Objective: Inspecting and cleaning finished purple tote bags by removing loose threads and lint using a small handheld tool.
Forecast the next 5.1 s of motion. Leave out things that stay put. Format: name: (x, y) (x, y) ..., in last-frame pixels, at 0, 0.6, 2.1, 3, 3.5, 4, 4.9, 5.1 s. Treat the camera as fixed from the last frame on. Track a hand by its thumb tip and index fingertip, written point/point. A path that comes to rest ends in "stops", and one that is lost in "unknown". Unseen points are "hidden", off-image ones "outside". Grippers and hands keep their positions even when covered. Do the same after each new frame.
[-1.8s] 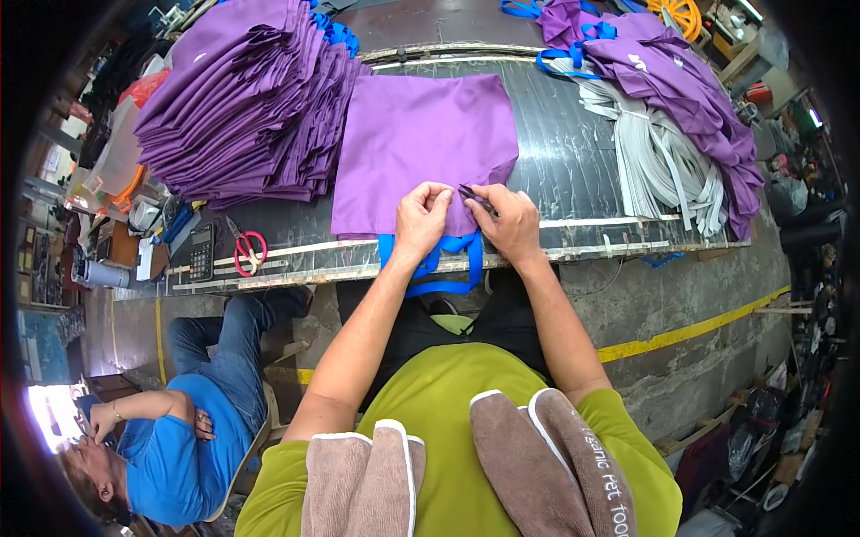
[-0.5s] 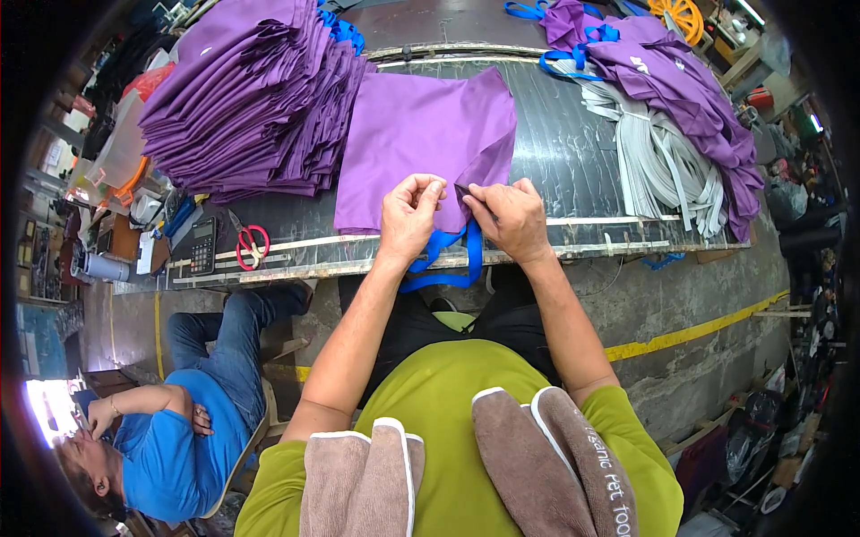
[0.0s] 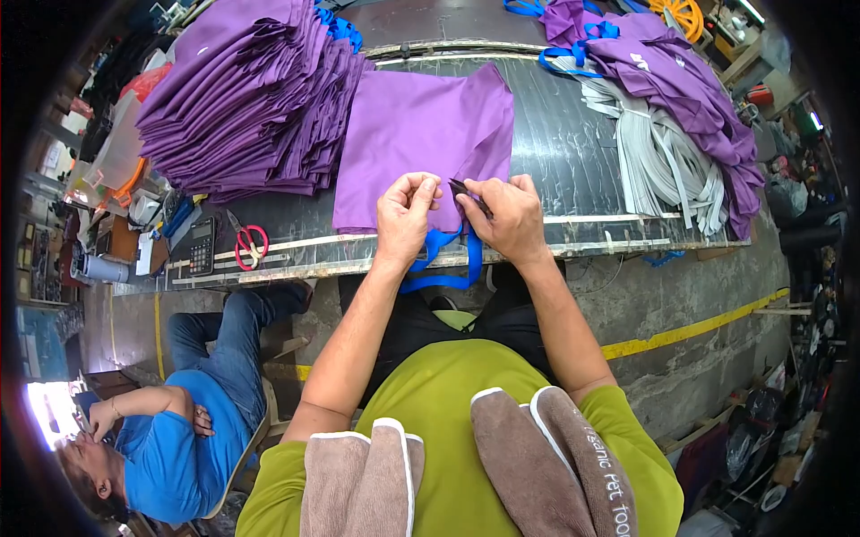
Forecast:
purple tote bag with blue handles: (425, 150) (425, 151) (446, 149) stops
small black thread snips: (469, 195) (467, 193) (436, 213) (410, 226) (400, 226) (407, 218) (429, 203) (422, 204)
left hand: (430, 179)/(437, 180) (431, 177)/(437, 177) (343, 215)/(352, 220) (371, 218)/(375, 233) (372, 217)/(377, 232) (372, 213)/(377, 216) (385, 206)/(385, 210) (388, 202)/(388, 209)
right hand: (461, 199)/(470, 186) (463, 195)/(470, 185) (427, 215)/(431, 204) (395, 231)/(404, 222) (388, 232)/(399, 223) (393, 221)/(399, 211) (417, 201)/(421, 195) (412, 206)/(419, 198)

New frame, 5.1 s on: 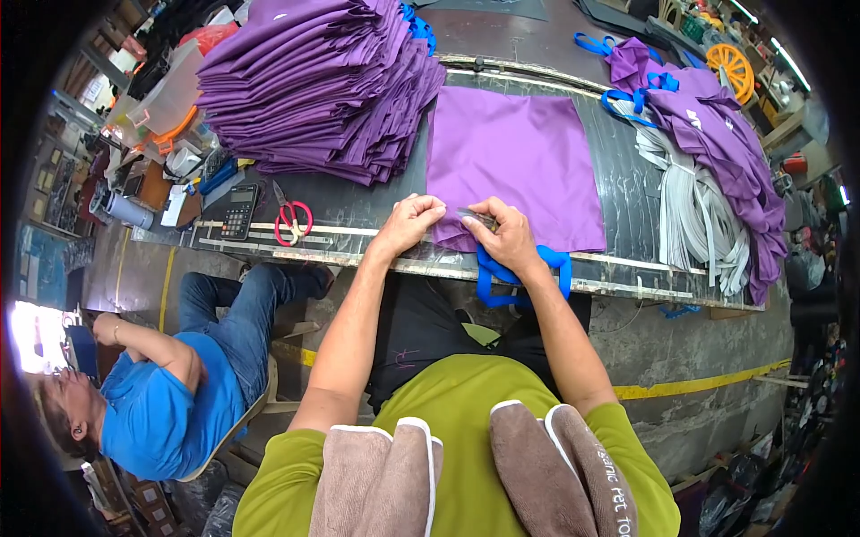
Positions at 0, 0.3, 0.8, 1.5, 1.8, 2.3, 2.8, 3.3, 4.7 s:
small black thread snips: (478, 217) (474, 216) (476, 215) (487, 224) (491, 214) (495, 211) (460, 221) (488, 210) (511, 201)
left hand: (444, 208)/(441, 214) (446, 210)/(443, 217) (448, 207)/(446, 214) (457, 239)/(456, 224) (454, 236)/(456, 226) (447, 227)/(449, 222) (443, 225)/(445, 220) (449, 228)/(450, 218) (443, 221)/(444, 210)
right hand: (468, 217)/(476, 211) (461, 217)/(471, 210) (466, 218)/(473, 211) (473, 224)/(476, 221) (476, 215)/(480, 218) (483, 209)/(487, 210) (454, 225)/(450, 213) (471, 215)/(475, 216) (497, 198)/(500, 204)

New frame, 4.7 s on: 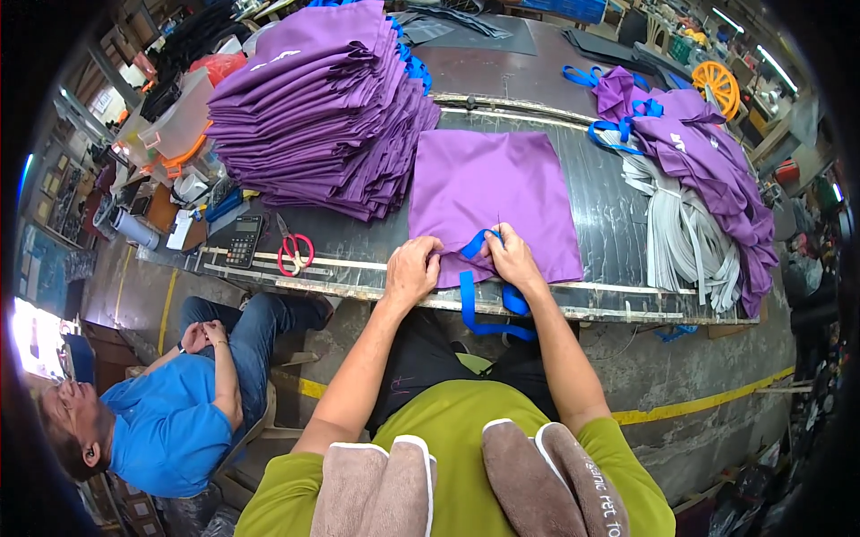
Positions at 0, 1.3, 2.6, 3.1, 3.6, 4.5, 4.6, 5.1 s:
small black thread snips: (500, 235) (472, 246) (470, 248) (477, 247) (488, 291) (497, 279) (489, 269) (480, 282)
left hand: (436, 256)/(436, 245) (438, 228)/(440, 228) (441, 229)/(442, 227) (440, 229)/(440, 228) (404, 251)/(406, 261) (448, 279)/(448, 275) stops
right hand: (486, 232)/(490, 238) (472, 241)/(484, 234) (465, 251)/(475, 247) (467, 250)/(481, 241) (483, 296)/(488, 286) (483, 281)/(493, 271) (478, 273)/(492, 265) (470, 284)/(483, 275)

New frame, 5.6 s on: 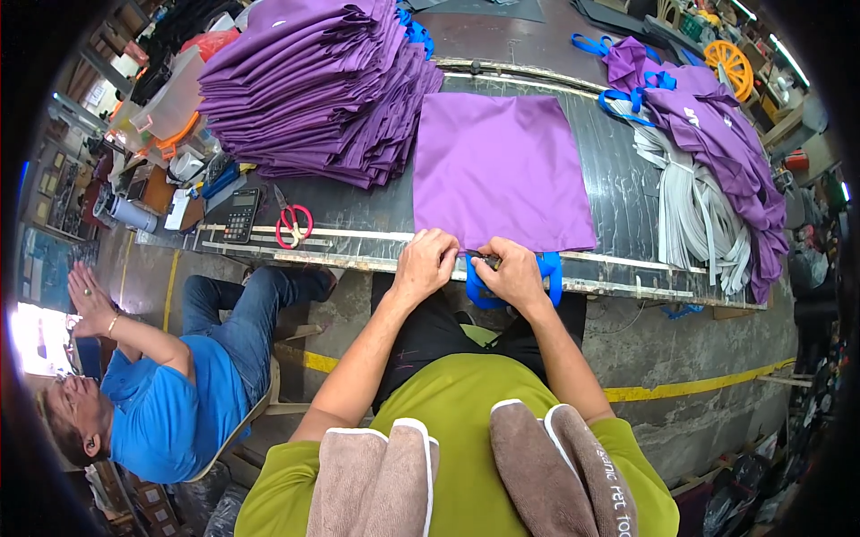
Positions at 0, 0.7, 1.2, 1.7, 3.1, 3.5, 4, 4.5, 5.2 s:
small black thread snips: (481, 256) (472, 255) (482, 249) (543, 221) (561, 245) (555, 246) stops
left hand: (453, 250)/(452, 246) (452, 249)/(450, 245) (437, 239)/(438, 237) (396, 237)/(400, 232) (424, 224)/(421, 221) stops
right hand: (475, 259)/(487, 254) (465, 258)/(476, 252) (475, 250)/(487, 241) (534, 218)/(540, 219) (550, 236)/(556, 240) (547, 239)/(553, 241) stops

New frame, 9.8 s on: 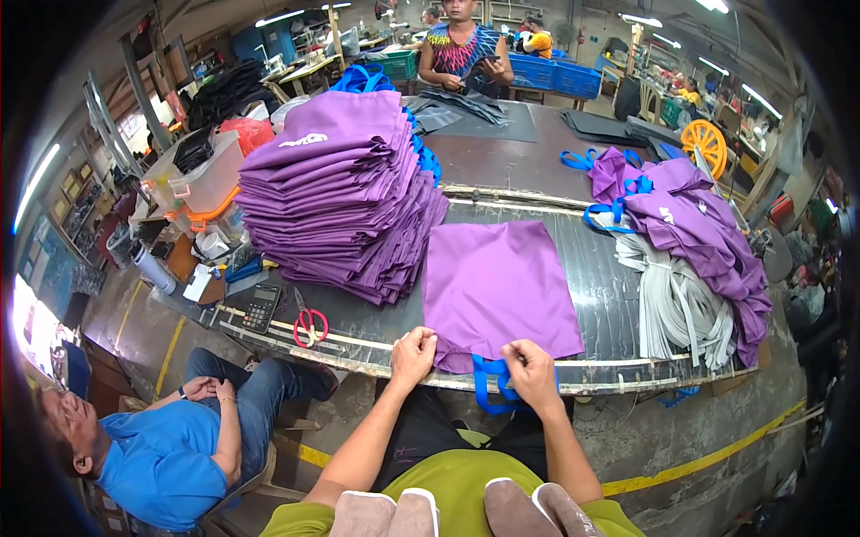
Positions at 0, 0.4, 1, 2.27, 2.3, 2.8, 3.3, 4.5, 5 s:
small black thread snips: (517, 356) (504, 342) (491, 326) (496, 319) (494, 319) (488, 321) (487, 320) (491, 326) (493, 349)
left hand: (435, 336)/(431, 334) (430, 329)/(427, 329) (430, 337)/(426, 336) (501, 347)/(501, 359) (506, 363)/(514, 377) outside outside (452, 339)/(444, 338) (445, 362)/(444, 365)
right hand: (506, 349)/(508, 349) (498, 345)/(505, 335) (481, 331)/(484, 314) (479, 318)/(479, 321) (477, 318)/(478, 321) (469, 319)/(472, 321) (470, 320)/(473, 323) (469, 326)/(473, 328) (472, 346)/(475, 346)

